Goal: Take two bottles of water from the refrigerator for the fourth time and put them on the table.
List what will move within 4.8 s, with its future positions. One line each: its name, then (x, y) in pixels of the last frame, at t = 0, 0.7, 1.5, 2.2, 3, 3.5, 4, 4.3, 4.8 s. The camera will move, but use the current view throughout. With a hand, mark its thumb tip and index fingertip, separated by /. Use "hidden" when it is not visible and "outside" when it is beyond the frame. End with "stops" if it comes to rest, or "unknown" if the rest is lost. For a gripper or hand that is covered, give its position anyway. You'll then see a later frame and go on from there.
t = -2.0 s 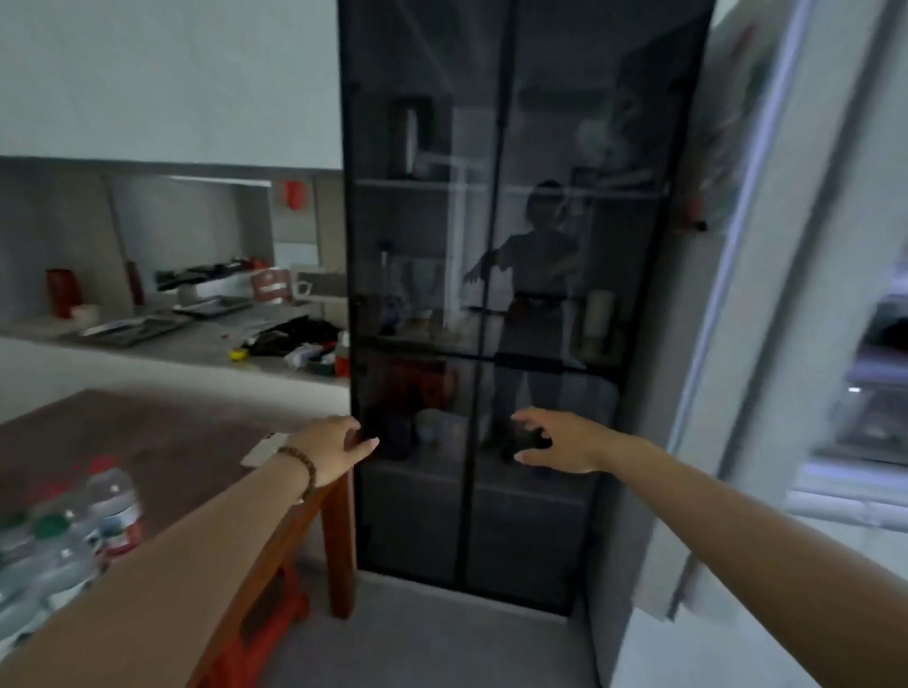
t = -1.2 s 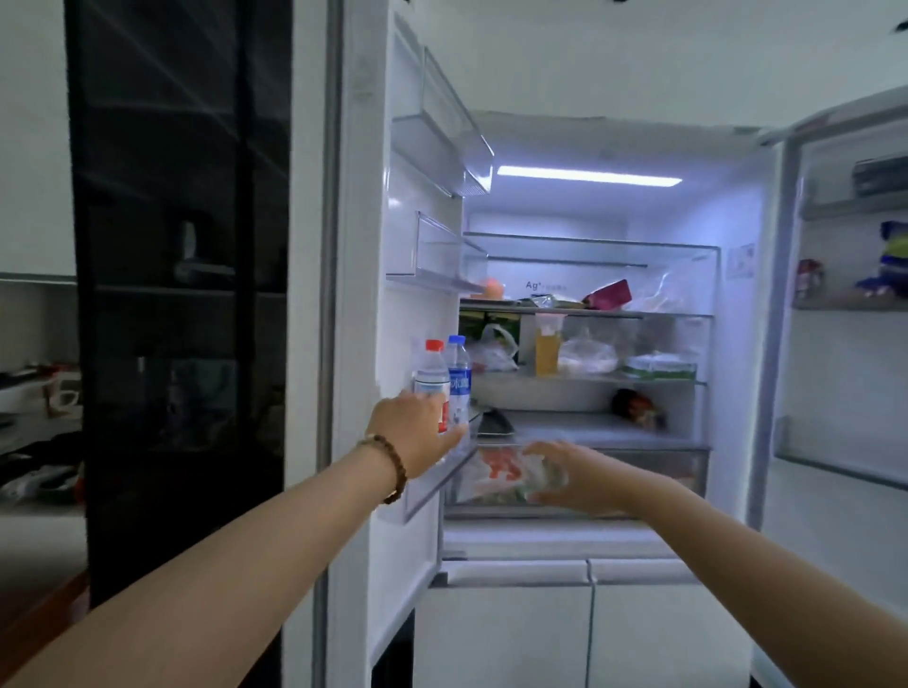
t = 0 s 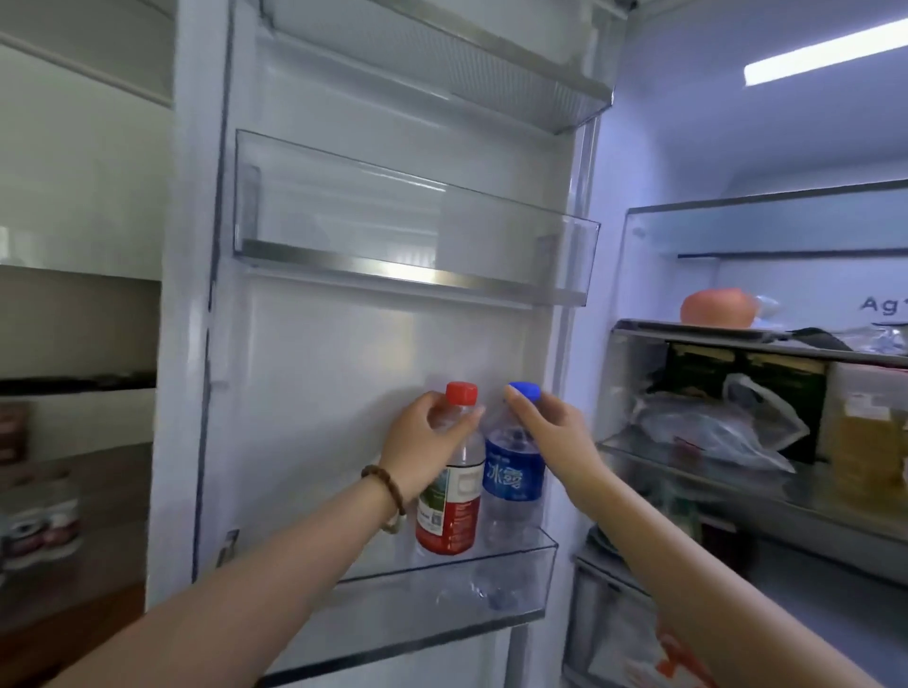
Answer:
red-capped water bottle: (451, 489) (481, 496) outside outside outside (1, 475) (30, 496) (31, 504) (30, 508)
blue-capped water bottle: (512, 489) (538, 491) (134, 405) outside outside (28, 466) (60, 475) stops
left hand: (485, 404)/(471, 403) (522, 404)/(513, 405) outside outside outside (33, 452)/(38, 450) (44, 482)/(42, 477) (41, 491)/(39, 486) (40, 496)/(38, 489)
right hand: (510, 388)/(504, 395) (544, 386)/(533, 383) (135, 120)/(136, 174) outside (10, 409)/(19, 410) (51, 450)/(58, 445) (65, 473)/(74, 469) (62, 482)/(70, 480) (58, 487)/(66, 479)

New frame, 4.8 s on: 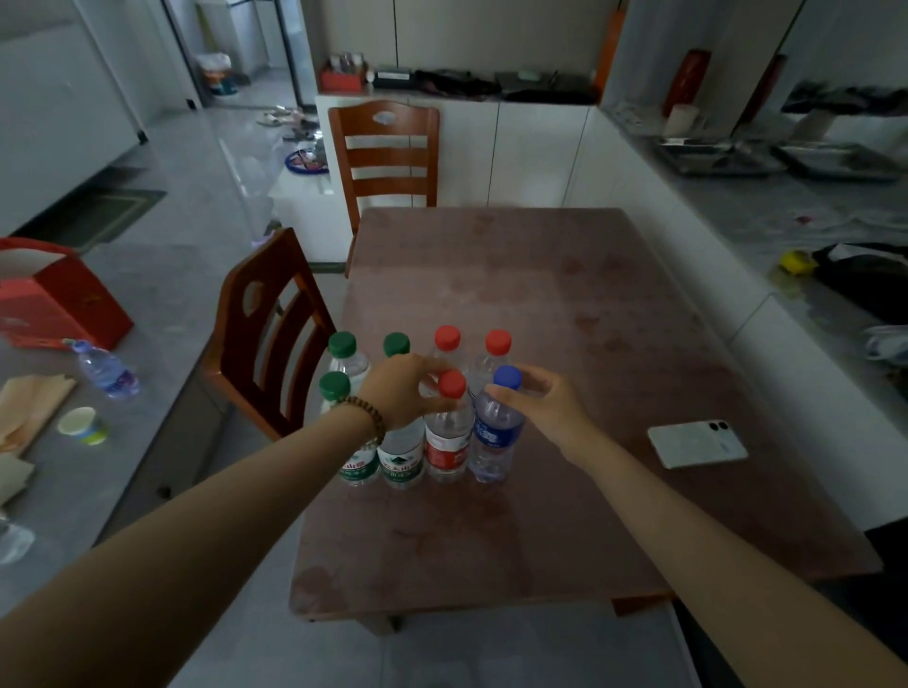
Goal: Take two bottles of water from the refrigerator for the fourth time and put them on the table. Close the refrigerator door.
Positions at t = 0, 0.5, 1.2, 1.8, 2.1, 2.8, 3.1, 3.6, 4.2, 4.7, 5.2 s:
red-capped water bottle: (448, 430) (446, 432) (423, 447) hidden hidden hidden hidden hidden hidden hidden hidden
blue-capped water bottle: (497, 430) (489, 436) (474, 436) hidden hidden hidden hidden hidden hidden hidden hidden
left hand: (460, 403)/(456, 373) (460, 397)/(451, 366) (589, 543)/(615, 457) unknown
right hand: (485, 390)/(497, 371) (486, 388)/(498, 369) outside unknown

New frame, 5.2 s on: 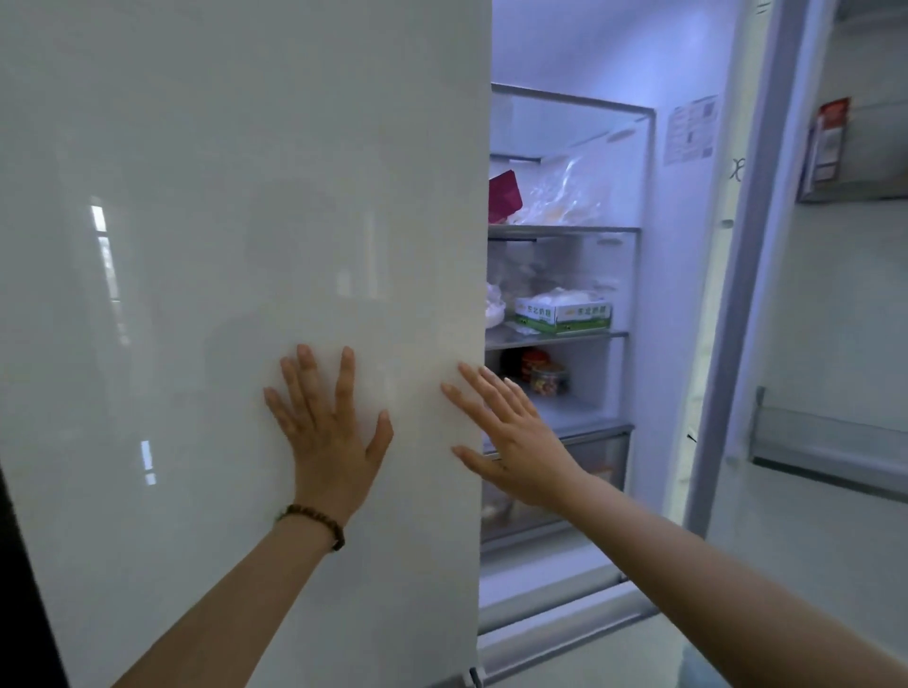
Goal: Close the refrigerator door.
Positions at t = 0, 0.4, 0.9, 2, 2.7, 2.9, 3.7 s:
right refrigerator door: (823, 326) (823, 326) (823, 326) outside (669, 262) (638, 266) (637, 291)
left hand: (381, 407)/(345, 350) (647, 417)/(614, 361) outside outside (591, 385)/(561, 308) (515, 385)/(507, 322) (499, 394)/(492, 339)
right hand: (454, 442)/(446, 382) (757, 422)/(760, 352) outside outside (618, 413)/(619, 355) (561, 401)/(560, 352) (538, 400)/(540, 352)

